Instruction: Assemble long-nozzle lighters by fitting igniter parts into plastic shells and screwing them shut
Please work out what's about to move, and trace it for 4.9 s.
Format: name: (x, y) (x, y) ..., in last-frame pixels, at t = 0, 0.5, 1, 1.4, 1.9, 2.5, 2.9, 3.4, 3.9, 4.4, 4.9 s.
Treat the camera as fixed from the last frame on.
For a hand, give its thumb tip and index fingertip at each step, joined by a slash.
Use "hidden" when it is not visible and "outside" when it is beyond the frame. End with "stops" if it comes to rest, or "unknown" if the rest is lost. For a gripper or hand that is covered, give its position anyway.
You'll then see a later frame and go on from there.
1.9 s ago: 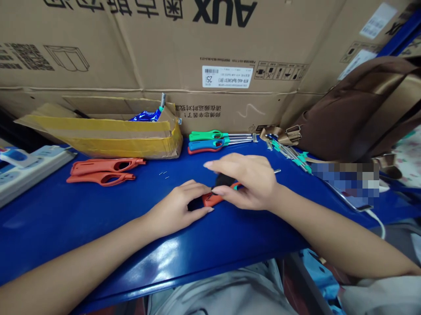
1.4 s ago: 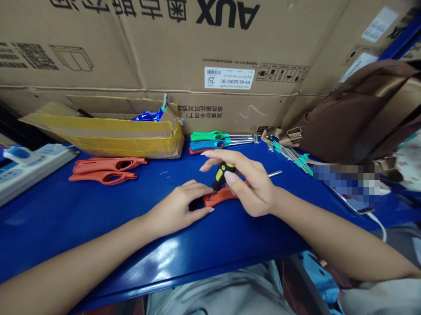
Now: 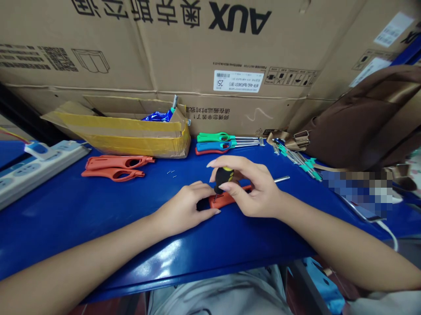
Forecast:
black and yellow screwdriver: (223, 179) (248, 157) (266, 158) (279, 165) (274, 172) (271, 175) (275, 168) (272, 162) (269, 162) (270, 161) (283, 167)
orange long-nozzle lighter: (226, 199) (236, 197) (239, 194) (227, 152) (225, 141) (223, 133) stops
orange plastic shell half: (113, 163) (113, 163) (113, 163) (113, 163) (113, 163) (113, 163) (113, 163) (126, 159) (125, 168) (143, 163) (226, 199)
left hand: (219, 210)/(220, 202) (212, 211)/(222, 194) (219, 200)/(232, 194) (210, 157)/(223, 152) unknown
right hand: (222, 187)/(209, 165) (240, 151)/(247, 135) (266, 161)/(261, 161) (282, 170)/(275, 168) (273, 181)/(270, 175) (267, 187)/(267, 179) (281, 178)/(277, 174) (274, 167)/(275, 166) (265, 164)/(264, 160) (259, 158)/(255, 153) (235, 214)/(235, 207)

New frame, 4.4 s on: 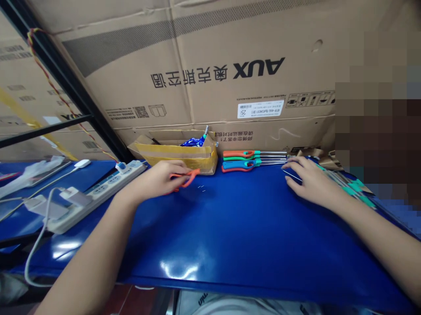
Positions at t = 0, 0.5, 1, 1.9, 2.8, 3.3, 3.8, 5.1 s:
black and yellow screwdriver: (299, 180) (314, 186) stops
orange plastic shell half: (185, 178) (251, 214) (250, 200) (248, 200) (250, 199) (257, 199) stops
orange plastic shell half: hidden (251, 224) (250, 206) (252, 221) (254, 218) stops
left hand: (192, 178)/(193, 184) (256, 220)/(256, 215) (240, 209)/(244, 195) (241, 209)/(243, 195) (243, 211)/(247, 209) (244, 219)/(251, 208) (245, 230)/(257, 211) (242, 224)/(256, 212)
right hand: (286, 177)/(282, 171) (260, 231)/(261, 225) (271, 209)/(273, 208) (268, 213)/(280, 216) (268, 209)/(264, 206) (322, 176)/(323, 170) (327, 177)/(333, 178) (325, 154)/(330, 158)

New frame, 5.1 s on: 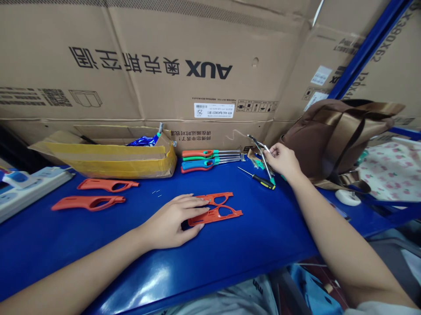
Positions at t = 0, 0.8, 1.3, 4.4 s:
right hand: (265, 153)/(269, 156) (265, 155)/(264, 154) (259, 163)/(260, 162) (260, 150)/(256, 154)

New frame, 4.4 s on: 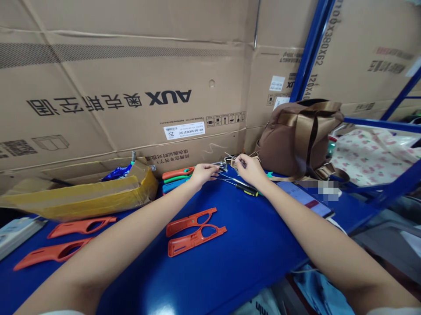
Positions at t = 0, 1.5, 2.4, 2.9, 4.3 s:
metal nozzle with igniter wires: (239, 163) (200, 225) (202, 223) (202, 223) (210, 236)
right hand: (236, 160)/(235, 165) (204, 227)/(202, 228) (209, 222)/(209, 226) (210, 221)/(209, 224) (216, 234)/(220, 237)

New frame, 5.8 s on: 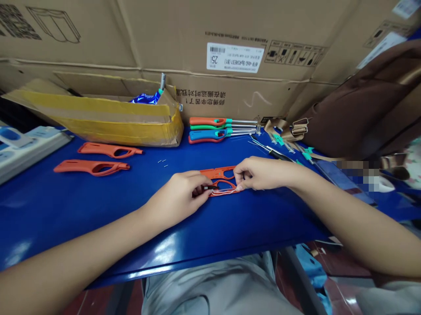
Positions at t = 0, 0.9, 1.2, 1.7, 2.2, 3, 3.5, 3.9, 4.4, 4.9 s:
metal nozzle with igniter wires: (232, 191) (223, 188) (223, 189) (222, 189) (223, 183) (226, 180) (222, 185) (223, 186) (231, 183) (236, 188)
left hand: (208, 191)/(214, 188) (213, 182)/(214, 178) (213, 180)/(215, 180) (214, 180)/(214, 179) (210, 180)/(212, 178) (203, 184)/(210, 179) (203, 192)/(208, 186) (208, 194)/(212, 188) (209, 193)/(211, 189) (209, 193)/(210, 191)
right hand: (237, 192)/(242, 189) (230, 190)/(227, 192) (230, 189)/(227, 193) (224, 193)/(229, 193) (227, 184)/(228, 187) (228, 174)/(222, 172) (221, 183)/(216, 181) (220, 184)/(213, 185) (233, 175)/(226, 178) (241, 186)/(247, 187)

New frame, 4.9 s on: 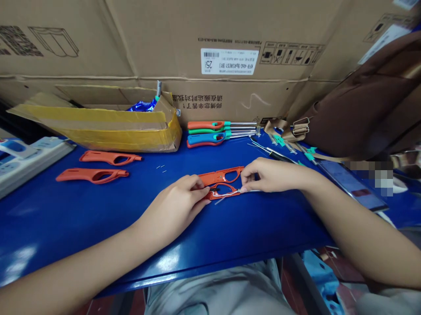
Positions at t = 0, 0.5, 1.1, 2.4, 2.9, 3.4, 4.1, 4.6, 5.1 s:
metal nozzle with igniter wires: (236, 192) (235, 189) (234, 189) (244, 195) (235, 195) (222, 200) (225, 198) stops
left hand: (208, 199)/(209, 196) (207, 198)/(209, 196) (207, 198)/(210, 193) (209, 198)/(212, 194) (211, 200)/(219, 194) (215, 200)/(220, 202) (215, 195)/(217, 198) (214, 195)/(218, 198) (213, 195)/(217, 193)
right hand: (241, 191)/(247, 192) (242, 189)/(242, 189) (242, 185)/(240, 190) (239, 198)/(243, 194) (237, 197)/(244, 195) (227, 205)/(223, 206) (228, 210)/(238, 207) (224, 196)/(226, 198) (230, 197)/(224, 198)

